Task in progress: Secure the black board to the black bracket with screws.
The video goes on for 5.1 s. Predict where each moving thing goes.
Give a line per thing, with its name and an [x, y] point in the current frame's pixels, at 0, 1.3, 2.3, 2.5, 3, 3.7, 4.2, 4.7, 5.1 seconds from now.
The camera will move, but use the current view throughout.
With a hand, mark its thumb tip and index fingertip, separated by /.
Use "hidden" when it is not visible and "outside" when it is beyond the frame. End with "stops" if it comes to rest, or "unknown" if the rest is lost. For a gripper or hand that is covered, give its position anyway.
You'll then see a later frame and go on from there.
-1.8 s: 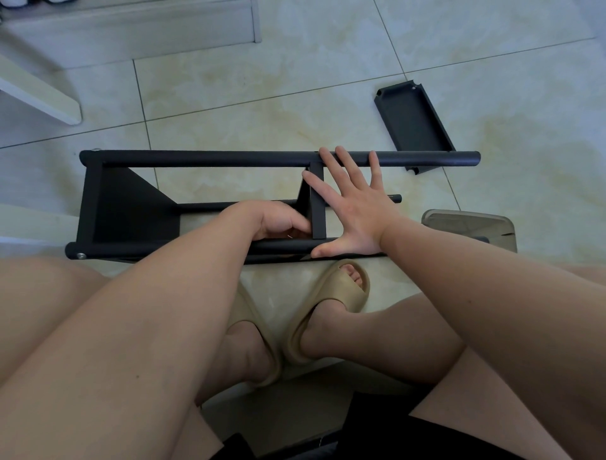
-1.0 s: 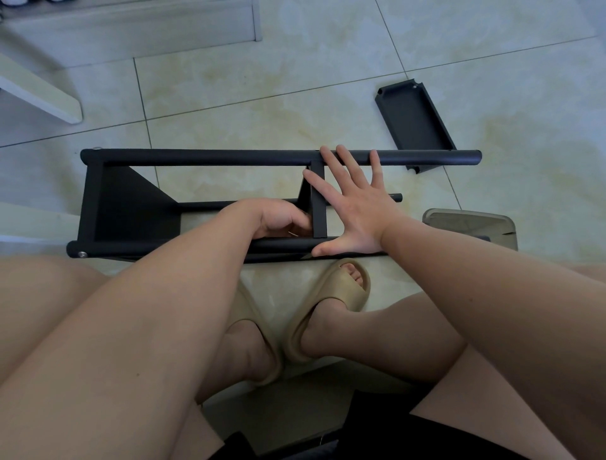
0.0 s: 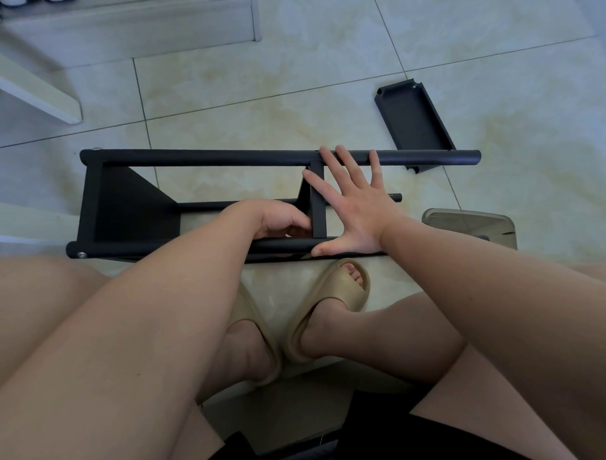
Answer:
black metal rack frame with shelves: [316, 201] [316, 201] [313, 201] [313, 197] [314, 200] [267, 137] [267, 136] [270, 140] [271, 135]
left hand: [311, 237]/[313, 243] [308, 234]/[319, 238] [283, 229]/[286, 233] [265, 171]/[269, 174] [278, 158]/[273, 154] [219, 142]/[228, 135] [235, 175]/[245, 172] [269, 167]/[271, 168] [355, 180]/[357, 183]
right hand: [308, 250]/[307, 168] [309, 249]/[308, 168] [311, 247]/[306, 165] [318, 222]/[311, 146] [333, 159]/[335, 157] [291, 135]/[287, 127] [303, 167]/[296, 162] [329, 167]/[320, 159] [442, 189]/[435, 174]

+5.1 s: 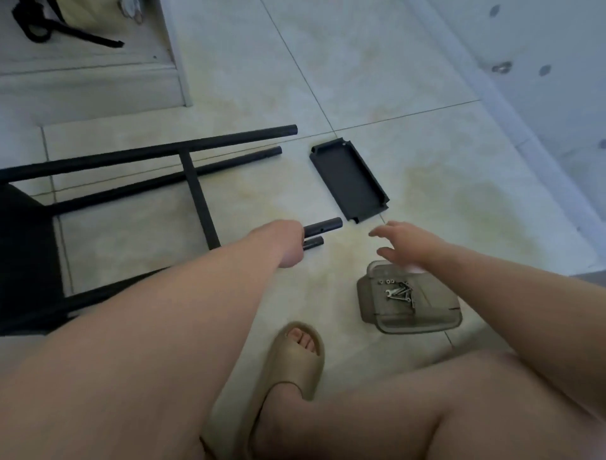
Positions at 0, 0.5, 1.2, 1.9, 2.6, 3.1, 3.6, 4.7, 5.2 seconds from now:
silver screw: hidden hidden hidden [358, 231] [217, 259] [222, 266] [220, 265] [217, 262] [209, 252]
left hand: [292, 248]/[295, 249] [381, 311]/[390, 304] [368, 302]/[371, 296] [291, 225]/[294, 219] [207, 227]/[204, 244] [219, 239]/[215, 258] [218, 239]/[214, 257] [219, 239]/[213, 256] [212, 229]/[199, 244]
right hand: [378, 248]/[370, 232] [411, 296]/[402, 290] [399, 303]/[394, 300] [368, 238]/[361, 240] [230, 261]/[224, 262] [230, 273]/[229, 268] [225, 273]/[227, 272] [219, 265]/[223, 265] [207, 250]/[229, 244]

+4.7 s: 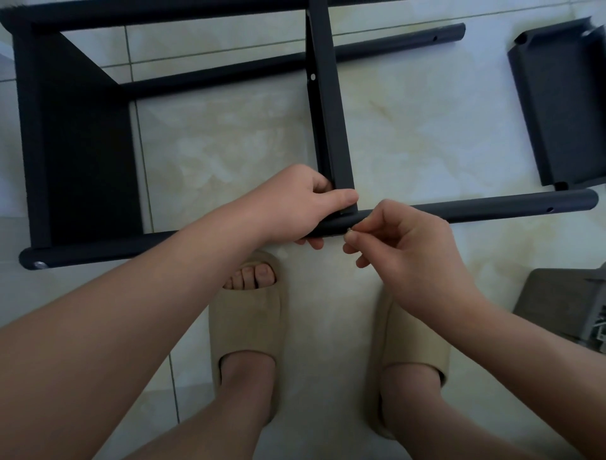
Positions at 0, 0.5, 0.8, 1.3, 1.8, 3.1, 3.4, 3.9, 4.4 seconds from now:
black metal rack frame with shelves: [328, 114] [321, 96] [316, 106] stops
silver screw: [348, 230] [337, 210] [342, 206] [342, 206] [342, 206] [342, 206] [342, 206] [342, 206] hidden
small silver nut: hidden hidden hidden hidden hidden hidden hidden outside [377, 183]
left hand: [357, 189]/[341, 217] [349, 169]/[322, 191] [354, 142]/[335, 136] [541, 329]/[560, 317] [583, 342]/[586, 326] [573, 345]/[577, 328] [570, 343]/[573, 327] [532, 206]/[536, 249] [388, 169]/[418, 165]
right hand: [350, 235]/[361, 242] [336, 207]/[377, 206] [395, 245]/[397, 221] outside outside/[600, 313] [560, 286]/[561, 289] [570, 290]/[562, 288] outside [475, 191]/[469, 163]

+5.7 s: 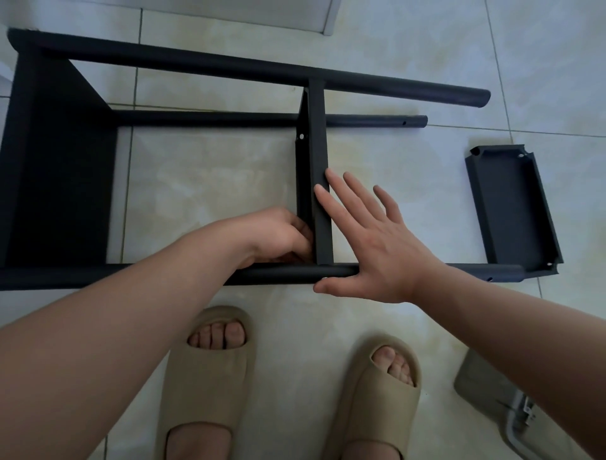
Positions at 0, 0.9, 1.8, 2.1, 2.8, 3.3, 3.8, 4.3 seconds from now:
left hand: [304, 259]/[314, 258] [305, 263]/[316, 261] [315, 259]/[321, 262] [303, 261]/[312, 266] [306, 262]/[307, 265] [303, 262]/[311, 265] [303, 260]/[318, 270] [309, 260]/[318, 269]

